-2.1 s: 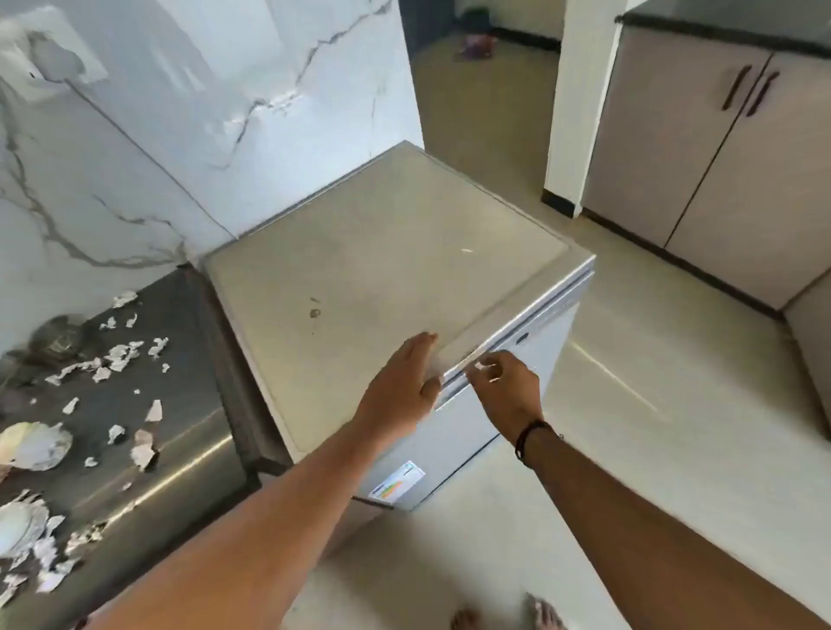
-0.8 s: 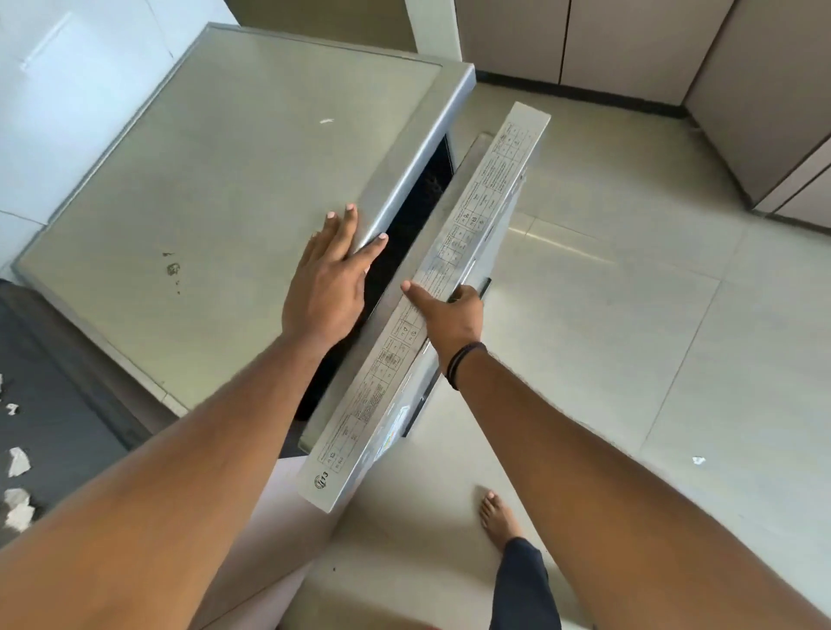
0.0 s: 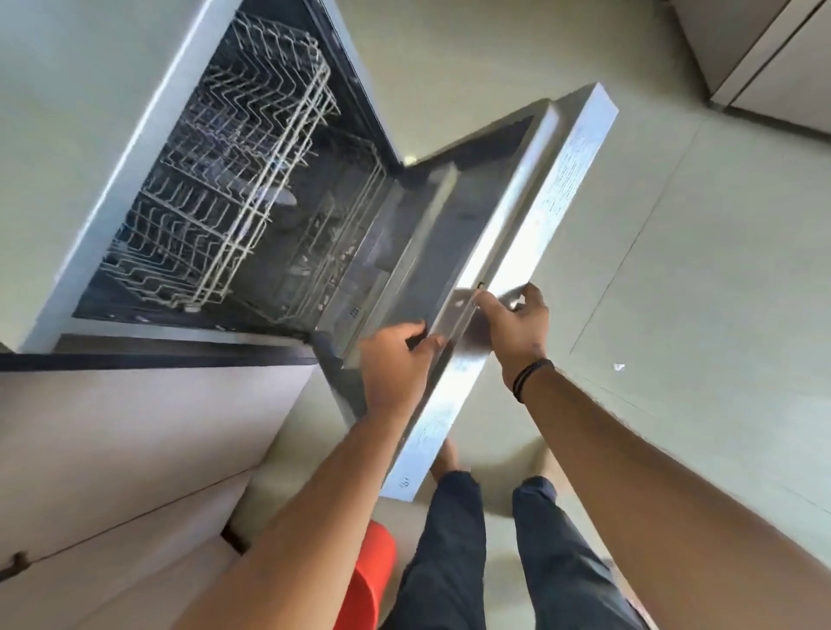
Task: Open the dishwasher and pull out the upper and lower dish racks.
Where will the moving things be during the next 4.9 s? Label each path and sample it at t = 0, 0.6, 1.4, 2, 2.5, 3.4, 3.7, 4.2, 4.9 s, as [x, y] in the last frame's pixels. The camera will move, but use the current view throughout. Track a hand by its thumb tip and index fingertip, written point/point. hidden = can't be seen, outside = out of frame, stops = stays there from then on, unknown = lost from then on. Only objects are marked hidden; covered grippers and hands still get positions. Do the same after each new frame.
silver dishwasher door: [454, 266] [490, 298] [481, 303] [468, 303] [464, 304] [470, 312] stops
lower wire dish rack: [312, 234] [312, 234] [312, 234] [312, 234] [312, 234] [312, 234] [312, 234] [302, 233] [332, 234]
left hand: [442, 332]/[430, 329] [535, 387]/[524, 395] [547, 389]/[540, 394] [540, 389]/[536, 391] [545, 391]/[536, 394] [391, 291]/[383, 287] [314, 279]/[303, 273] [320, 273]/[318, 270] [361, 306]/[363, 301]
right hand: [480, 291]/[502, 300] [558, 356]/[562, 358] [566, 367]/[567, 375] [557, 368]/[558, 373] [557, 367]/[555, 380] [369, 272]/[382, 252] [311, 259]/[312, 225] [319, 263]/[305, 236] [367, 263]/[365, 267]

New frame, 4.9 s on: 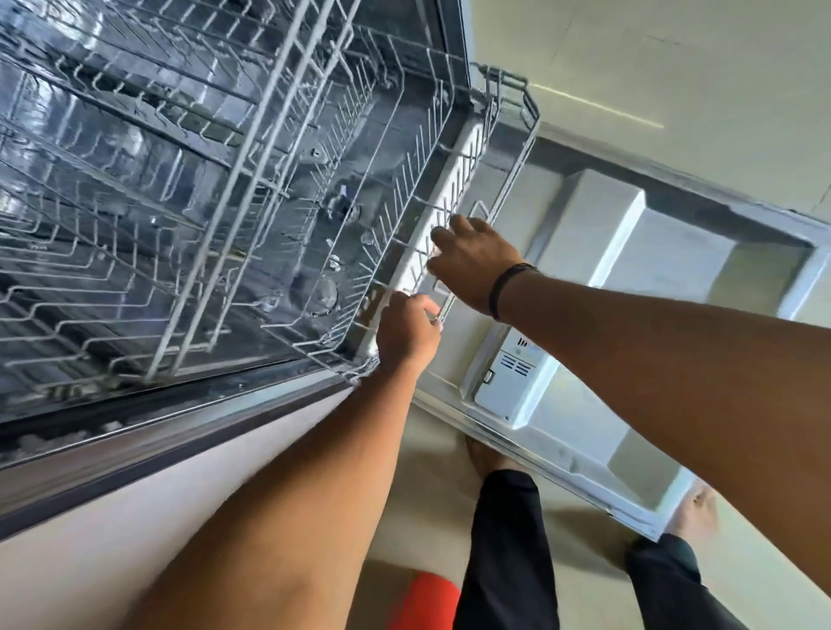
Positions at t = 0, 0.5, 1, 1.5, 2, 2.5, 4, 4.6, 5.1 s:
lower wire dish rack: [377, 208] [436, 236] [500, 259] [524, 265] [526, 272] [560, 311] stops
upper wire dish rack: [143, 182] [143, 182] [143, 182] [143, 182] [143, 182] [143, 182] [212, 131] [349, 166] [373, 176]
left hand: [435, 324]/[438, 317] [555, 383]/[559, 379] [650, 433]/[649, 428] [682, 444]/[686, 444] [675, 421]/[687, 431] [534, 280]/[532, 283] [314, 273]/[333, 300] [482, 338]/[524, 380] [512, 364]/[558, 406]
right hand: [455, 261]/[447, 265] [617, 335]/[609, 340] [724, 389]/[712, 393] [771, 405]/[751, 405] [729, 410]/[725, 383] [562, 274]/[561, 250] [333, 247]/[336, 215] [538, 322]/[526, 270] [576, 335]/[563, 311]

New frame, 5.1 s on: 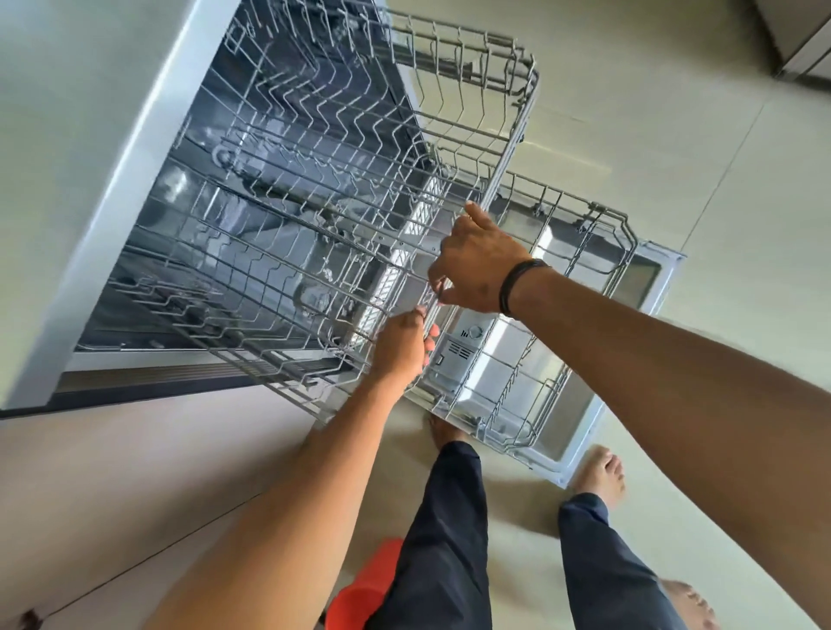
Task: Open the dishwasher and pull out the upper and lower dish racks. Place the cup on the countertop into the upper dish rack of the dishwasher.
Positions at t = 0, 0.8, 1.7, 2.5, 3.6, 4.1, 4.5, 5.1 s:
upper wire dish rack: [331, 214] [346, 219] [398, 240] [424, 257] [317, 313] stops
left hand: [415, 314]/[435, 335] [313, 227]/[309, 223] [386, 252]/[385, 253] [411, 267]/[407, 270] [12, 381]/[33, 363] outside outside outside
right hand: [434, 291]/[435, 282] [444, 294]/[442, 285] [547, 345]/[544, 340] [581, 376]/[577, 364] outside outside outside outside

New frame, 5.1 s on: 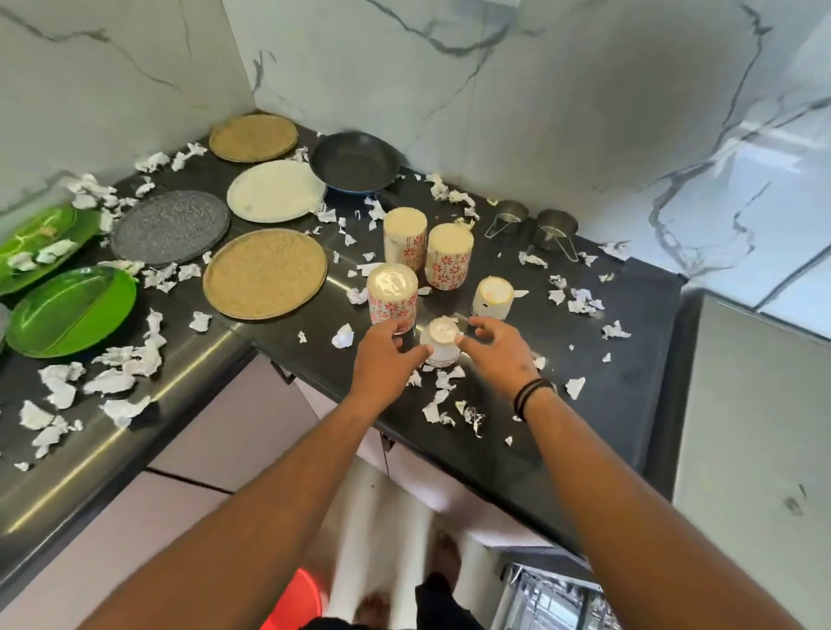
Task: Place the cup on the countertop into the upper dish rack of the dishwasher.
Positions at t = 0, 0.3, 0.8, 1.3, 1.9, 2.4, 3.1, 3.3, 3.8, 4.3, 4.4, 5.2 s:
small white cup: [443, 340] [441, 337] [441, 315] [474, 339] [689, 552] outside outside outside outside outside outside outside
left hand: [432, 347]/[407, 319] [449, 357]/[437, 325] [441, 325]/[434, 297] [473, 356]/[482, 330] [693, 585]/[719, 557] outside outside outside outside outside outside outside
right hand: [456, 338]/[470, 320] [442, 347]/[446, 332] [444, 322]/[441, 304] [472, 355]/[482, 326] [692, 575]/[718, 545] outside outside outside outside outside outside outside

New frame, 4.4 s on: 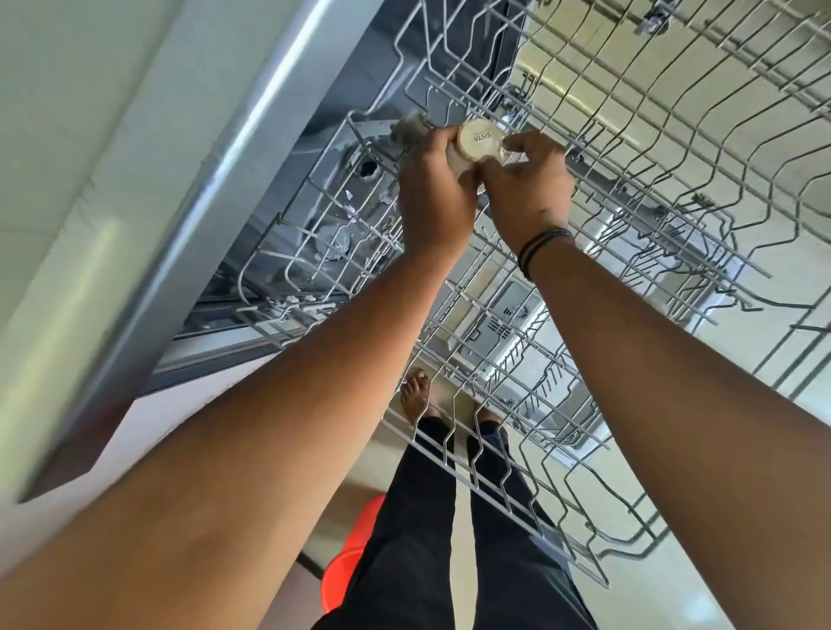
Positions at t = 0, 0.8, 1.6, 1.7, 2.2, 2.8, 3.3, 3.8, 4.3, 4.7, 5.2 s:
left hand: [473, 159]/[455, 133] [488, 181]/[439, 141] unknown
right hand: [487, 159]/[499, 144] [524, 153]/[536, 134] unknown

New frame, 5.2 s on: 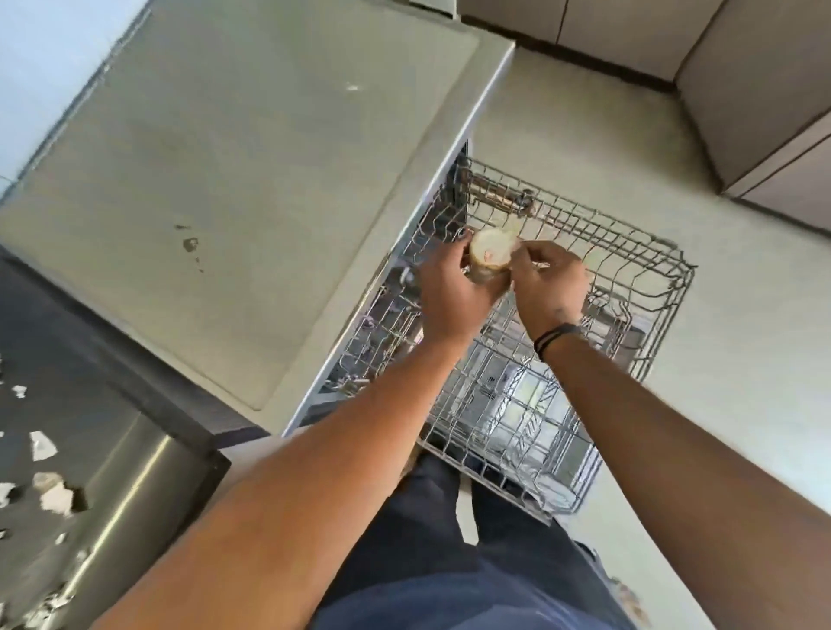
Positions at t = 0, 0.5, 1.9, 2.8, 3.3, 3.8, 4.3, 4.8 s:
small patterned cup with tan base: [491, 253] [477, 300] [479, 299] [456, 324] [431, 351] hidden hidden hidden
left hand: [515, 266]/[477, 242] [489, 307]/[472, 293] [482, 308]/[462, 291] [463, 296]/[447, 274] [255, 353]/[209, 319] outside outside outside
right hand: [522, 248]/[518, 247] [496, 299]/[493, 297] [496, 297]/[496, 294] [463, 284]/[469, 279] [216, 330]/[231, 304] outside outside outside

